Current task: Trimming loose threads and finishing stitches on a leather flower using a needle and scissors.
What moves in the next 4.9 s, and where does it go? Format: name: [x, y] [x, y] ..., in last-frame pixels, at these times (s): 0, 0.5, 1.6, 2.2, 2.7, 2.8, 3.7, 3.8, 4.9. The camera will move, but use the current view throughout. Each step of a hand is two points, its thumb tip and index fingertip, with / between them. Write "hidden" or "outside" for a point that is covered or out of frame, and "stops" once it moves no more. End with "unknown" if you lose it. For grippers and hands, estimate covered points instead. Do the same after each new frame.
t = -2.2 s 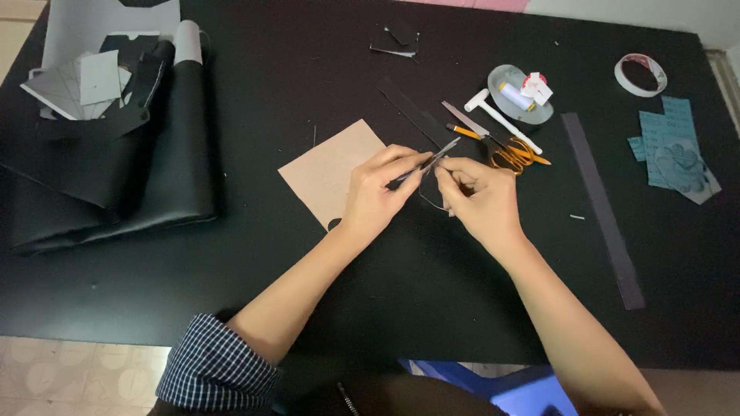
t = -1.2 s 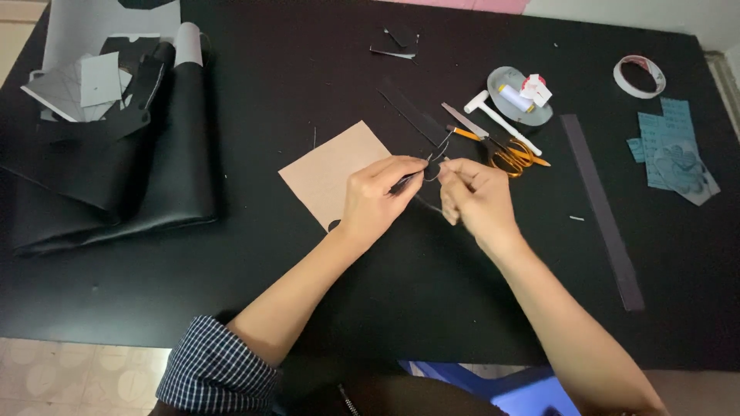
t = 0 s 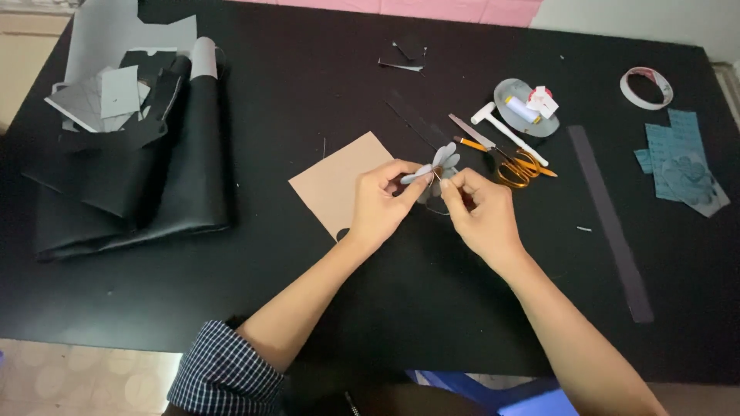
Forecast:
grey leather flower with brown center: [437, 172] [420, 162] [449, 191] [443, 194] [429, 178] [432, 175] [443, 187] [440, 186] [437, 184]
sewing needle with white thread: [439, 178] [439, 172] hidden hidden [472, 155] [477, 154] [547, 141] [554, 140] [464, 163]
left hand: [431, 177]/[431, 171] [411, 162]/[409, 154] [441, 185]/[444, 185] [440, 188]/[442, 178] [427, 171]/[428, 161] [427, 171]/[426, 159] [436, 182]/[438, 171] stops
right hand: [446, 182]/[444, 201] [458, 171]/[440, 176] [449, 185]/[446, 178] [447, 187]/[451, 188] [482, 156]/[473, 160] [488, 150]/[479, 152] [561, 129]/[546, 149] [571, 128]/[552, 148] [477, 176]/[462, 160]

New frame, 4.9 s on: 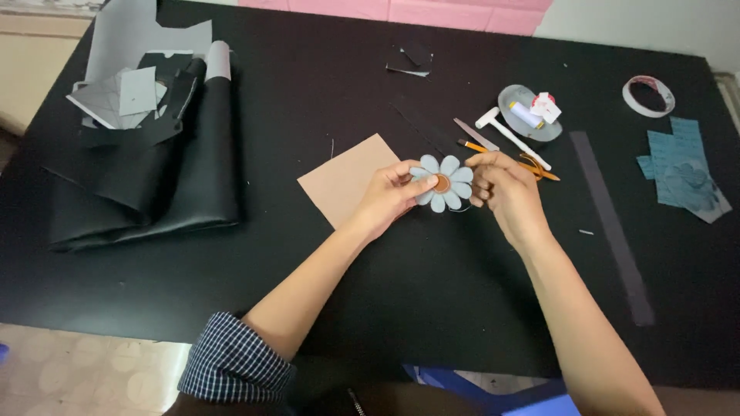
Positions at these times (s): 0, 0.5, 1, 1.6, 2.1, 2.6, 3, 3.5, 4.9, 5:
sewing needle with white thread: [468, 164] hidden hidden hidden hidden hidden hidden hidden [447, 179] [448, 181]
right hand: [481, 177]/[467, 161] [456, 181]/[448, 169] [467, 174]/[454, 172] [467, 176]/[453, 175] [466, 180]/[451, 177] [464, 179]/[451, 176] [451, 189]/[445, 184] [451, 190]/[446, 184] [446, 176]/[443, 189] [447, 179]/[444, 195]

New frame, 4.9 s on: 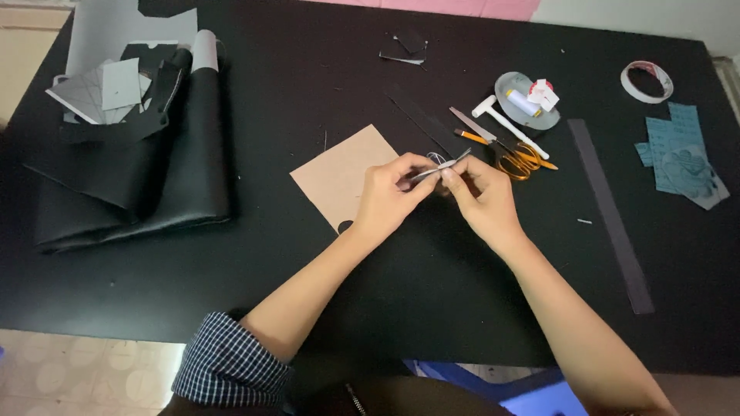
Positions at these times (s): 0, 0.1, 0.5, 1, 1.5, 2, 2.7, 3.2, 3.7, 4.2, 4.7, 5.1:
grey leather flower with brown center: [439, 169] [439, 168] [424, 154] [413, 155] [413, 147] [403, 130] [444, 181] [435, 173] [436, 176] [448, 178] [443, 181] [446, 185]
sewing needle with white thread: [444, 171] [445, 173] [429, 170] [459, 162] [458, 162] [468, 155] [479, 167] [450, 168] [447, 170] [458, 165] [455, 171] [457, 175]
left hand: [442, 179]/[439, 168] [440, 176]/[438, 166] [415, 154]/[411, 149] [417, 160]/[414, 153] [413, 148]/[411, 146] [398, 135]/[393, 134] [439, 173]/[443, 175] [430, 166]/[433, 163] [433, 167]/[439, 170] [440, 177]/[444, 178] [440, 178]/[445, 174] [442, 180]/[450, 175]
right hand: [443, 168]/[440, 181] [444, 171]/[441, 188] [435, 176]/[435, 195] [466, 159]/[469, 168] [469, 161]/[460, 164] [479, 153]/[463, 155] [488, 164]/[477, 160] [460, 171]/[453, 168] [455, 175]/[450, 173] [464, 164]/[460, 155] [459, 172]/[461, 160] [463, 173]/[469, 160]

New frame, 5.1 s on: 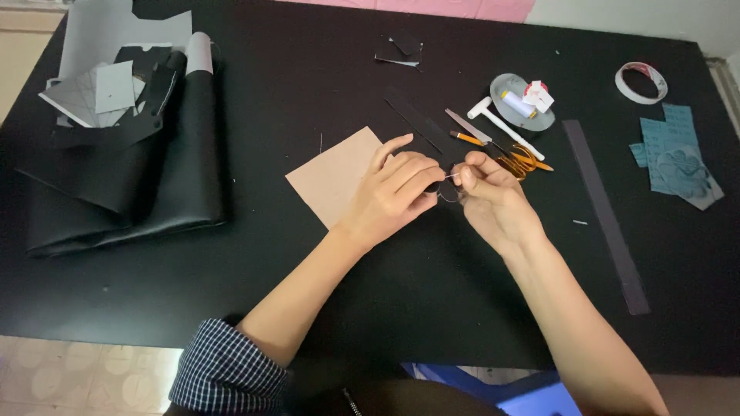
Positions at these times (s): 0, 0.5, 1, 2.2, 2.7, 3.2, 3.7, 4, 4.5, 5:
grey leather flower with brown center: [442, 186] [433, 189] [445, 195] [438, 181] [442, 174] [447, 172] [436, 167] [441, 191] [437, 196] [445, 201]
left hand: [438, 181]/[445, 175] [418, 150]/[445, 177] [447, 188]/[450, 183] [434, 166]/[435, 165] [435, 170]/[435, 172] [436, 175]/[435, 180] [420, 163]/[422, 165] [435, 176]/[440, 176] [435, 175]/[438, 179] [440, 181]/[441, 191]
right hand: [459, 173]/[464, 160] [454, 167]/[462, 157] [450, 171]/[463, 162] [453, 172]/[448, 169] [458, 172]/[448, 167] [464, 179]/[459, 170] [470, 170]/[462, 166] [464, 167]/[456, 158] [444, 185]/[438, 178] [453, 185]/[446, 190]

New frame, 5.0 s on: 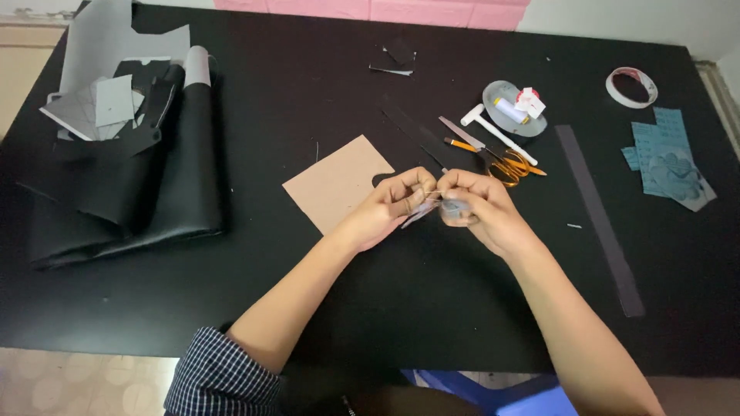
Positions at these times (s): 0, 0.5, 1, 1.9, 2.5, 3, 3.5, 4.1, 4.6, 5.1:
grey leather flower with brown center: [437, 208] [435, 191] [422, 175] [424, 185] [429, 185] [421, 197] [430, 204] [425, 198] stops
sewing needle with white thread: [438, 193] [446, 185] [449, 170] [436, 181] [456, 170] [437, 182] [446, 172] [448, 177] [437, 181] [437, 182]
left hand: [432, 189]/[433, 198] [414, 159]/[428, 163] [427, 177]/[417, 172] [426, 180]/[419, 157] [417, 178]/[432, 173] [429, 185]/[434, 174] [432, 185]/[436, 179] [417, 168]/[431, 175] [430, 181]/[433, 175] [427, 178]/[430, 174]
right hand: [445, 192]/[438, 197] [453, 190]/[445, 188] [455, 173]/[451, 167] [438, 186]/[439, 182] [471, 160]/[460, 178] [445, 189]/[443, 181] [451, 168]/[442, 168] [475, 165]/[469, 153] [448, 174]/[440, 175] [444, 177]/[441, 181]

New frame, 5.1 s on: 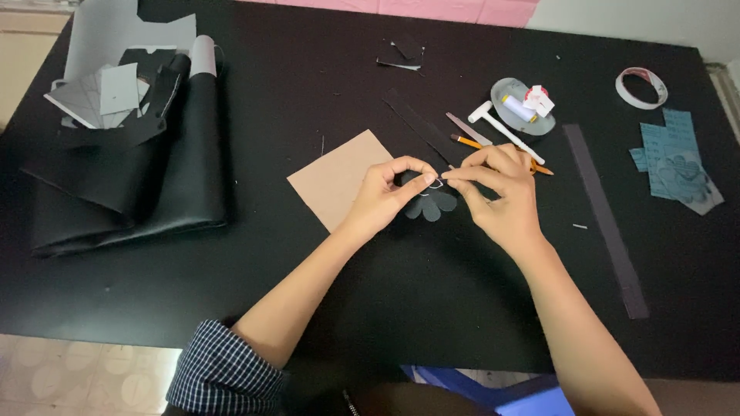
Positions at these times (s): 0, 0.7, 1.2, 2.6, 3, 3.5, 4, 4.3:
sewing needle with white thread: [443, 178] [443, 180] [442, 180] [440, 182] [436, 185] [429, 193] [442, 185] [446, 186]
left hand: [433, 174]/[437, 170] [434, 175]/[437, 170] [433, 175]/[436, 170] [434, 176]/[438, 173] [428, 174]/[436, 170] [419, 168]/[426, 172] [421, 170]/[427, 173] [427, 169]/[434, 175]
right hand: [450, 174]/[447, 177] [453, 175]/[449, 180] [451, 175]/[447, 181] [448, 178]/[446, 184] [441, 187]/[438, 189] [436, 194]/[432, 198] [445, 188]/[445, 189] [448, 190]/[449, 192]

